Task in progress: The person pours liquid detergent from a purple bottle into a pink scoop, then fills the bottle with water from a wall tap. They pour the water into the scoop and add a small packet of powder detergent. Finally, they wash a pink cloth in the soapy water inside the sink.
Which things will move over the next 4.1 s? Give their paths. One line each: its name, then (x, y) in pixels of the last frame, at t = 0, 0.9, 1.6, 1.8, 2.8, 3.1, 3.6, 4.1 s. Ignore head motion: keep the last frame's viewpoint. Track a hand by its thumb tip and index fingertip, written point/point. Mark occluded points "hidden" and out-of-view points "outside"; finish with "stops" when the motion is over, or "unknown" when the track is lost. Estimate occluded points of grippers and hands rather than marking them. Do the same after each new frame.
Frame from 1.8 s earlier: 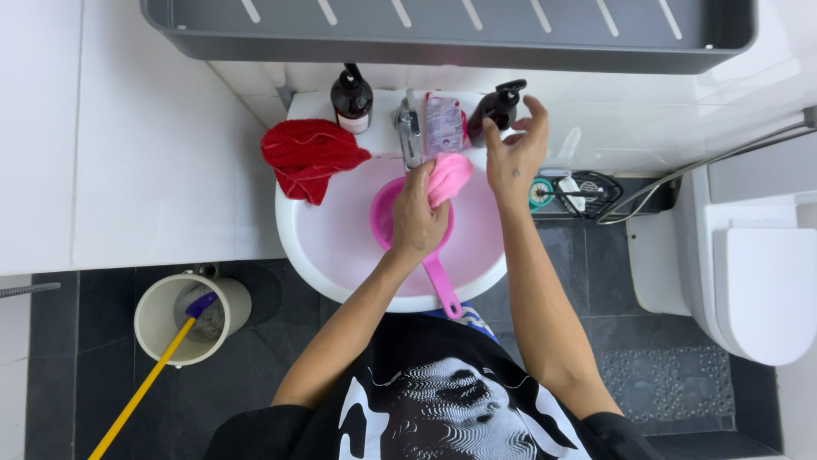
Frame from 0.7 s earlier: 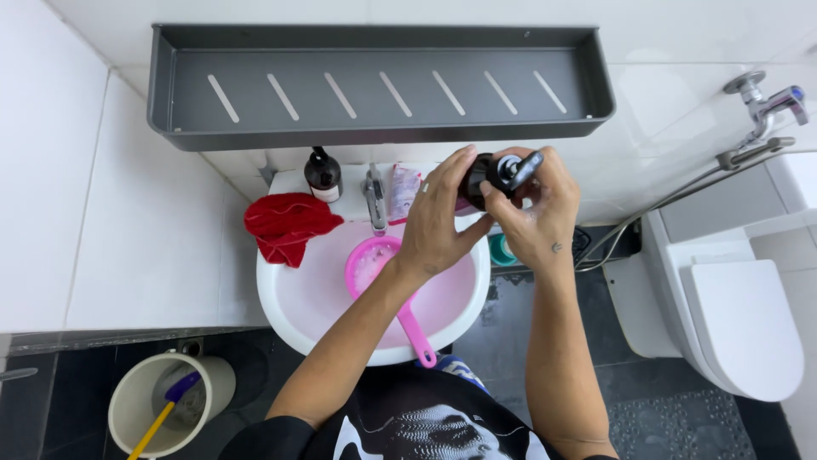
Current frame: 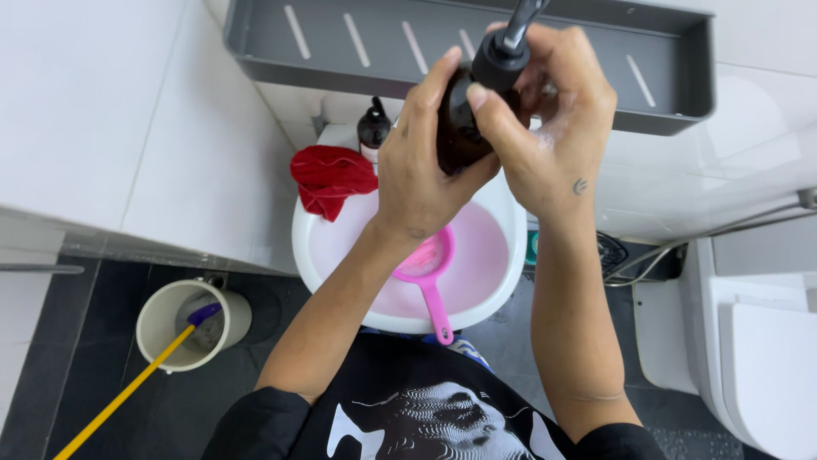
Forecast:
dark brown pump bottle: (475, 112) outside outside (266, 36) stops
dark brown pump bottle with white label: (374, 133) (374, 133) (374, 133) (374, 133) (374, 133) (378, 130) (393, 168) (396, 131)
left hand: (508, 147)/(447, 55) outside outside (327, 32)/outside (395, 183)/(376, 154) (397, 149)/(358, 112) (406, 182)/(375, 144) (413, 158)/(351, 97)
right hand: (478, 92)/(500, 45) outside (304, 3)/outside (336, 33)/outside (451, 210)/(460, 203) (417, 214)/(420, 211) (399, 208)/(421, 184) (368, 165)/(423, 87)

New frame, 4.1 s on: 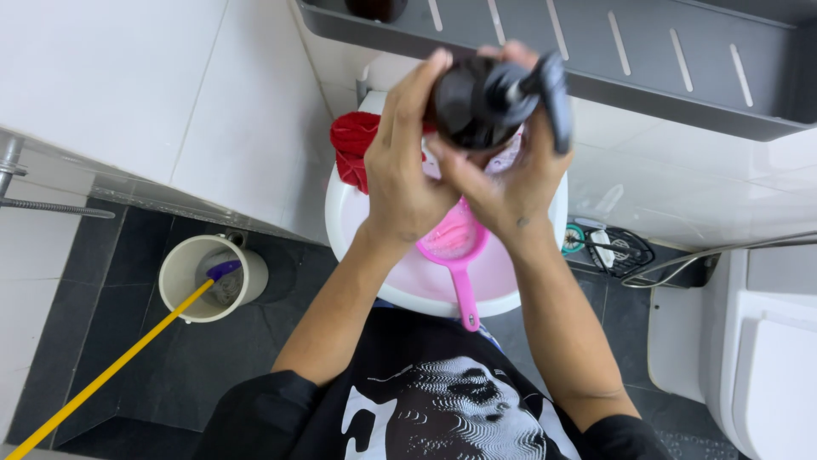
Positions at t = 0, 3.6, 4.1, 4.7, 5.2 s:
dark brown pump bottle with white label: (476, 106) (453, 2) hidden hidden hidden
right hand: (434, 141)/(511, 58) outside unknown

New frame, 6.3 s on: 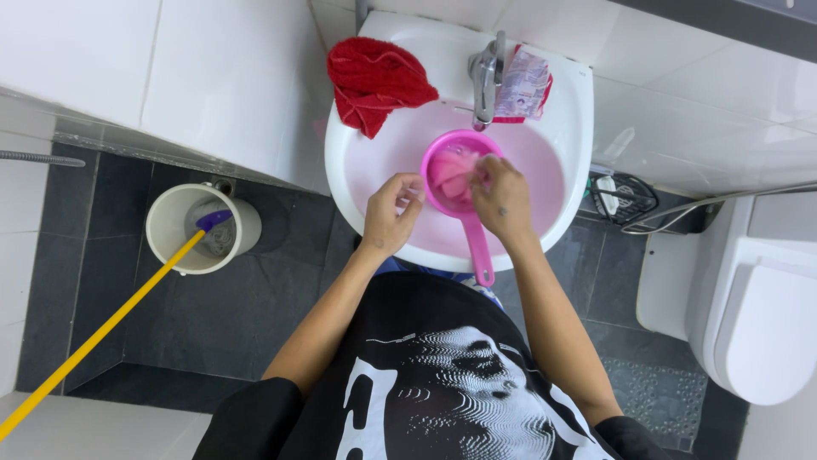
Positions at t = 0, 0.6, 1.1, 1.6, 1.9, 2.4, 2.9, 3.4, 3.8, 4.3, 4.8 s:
pink cloth: (453, 174) (444, 180) (490, 149) (459, 150) (459, 165) (436, 179) (488, 143) (461, 164) (436, 185) (462, 162) (461, 175)
left hand: (424, 195)/(424, 181) (426, 200)/(425, 185) (474, 196)/(451, 143) (442, 162)/(453, 126) (445, 182)/(462, 139) (444, 182)/(446, 157) (445, 184)/(450, 147) (460, 187)/(454, 153) (440, 190)/(436, 159) (453, 194)/(442, 153) (451, 195)/(447, 162)
right hand: (477, 178)/(479, 167) (457, 180)/(459, 172) (524, 147)/(529, 151) (499, 176)/(496, 168) (472, 179)/(475, 168) (443, 185)/(446, 179) (524, 148)/(521, 126) (476, 170)/(473, 155) (450, 182)/(452, 177) (492, 156)/(498, 143) (477, 170)/(481, 155)

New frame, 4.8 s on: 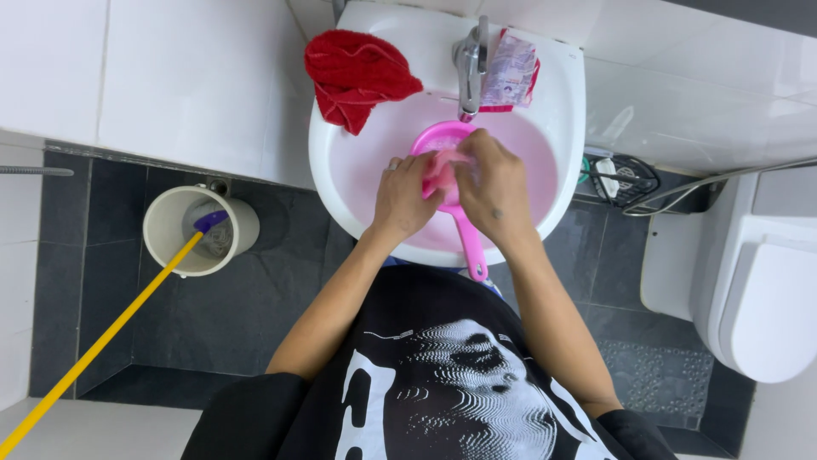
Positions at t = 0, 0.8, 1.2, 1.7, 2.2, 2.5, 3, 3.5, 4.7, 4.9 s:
pink cloth: (446, 170) (437, 162) (489, 152) (460, 157) (463, 167) (458, 151) (453, 158) (470, 176) (557, 224) (552, 217)
left hand: (440, 189)/(434, 156) (434, 198)/(425, 164) (457, 167)/(452, 124) (446, 169)/(462, 125) (456, 197)/(466, 129) (464, 145)/(448, 134) (437, 124)/(438, 148) (503, 190)/(481, 163) (582, 238)/(558, 218) (573, 223)/(550, 211)
right hand: (462, 165)/(465, 149) (456, 152)/(461, 137) (533, 152)/(541, 151) (488, 163)/(472, 153) (487, 151)/(474, 139) (491, 138)/(469, 137) (507, 136)/(467, 138) (571, 136)/(513, 103) (773, 312)/(740, 327) (701, 276)/(682, 284)

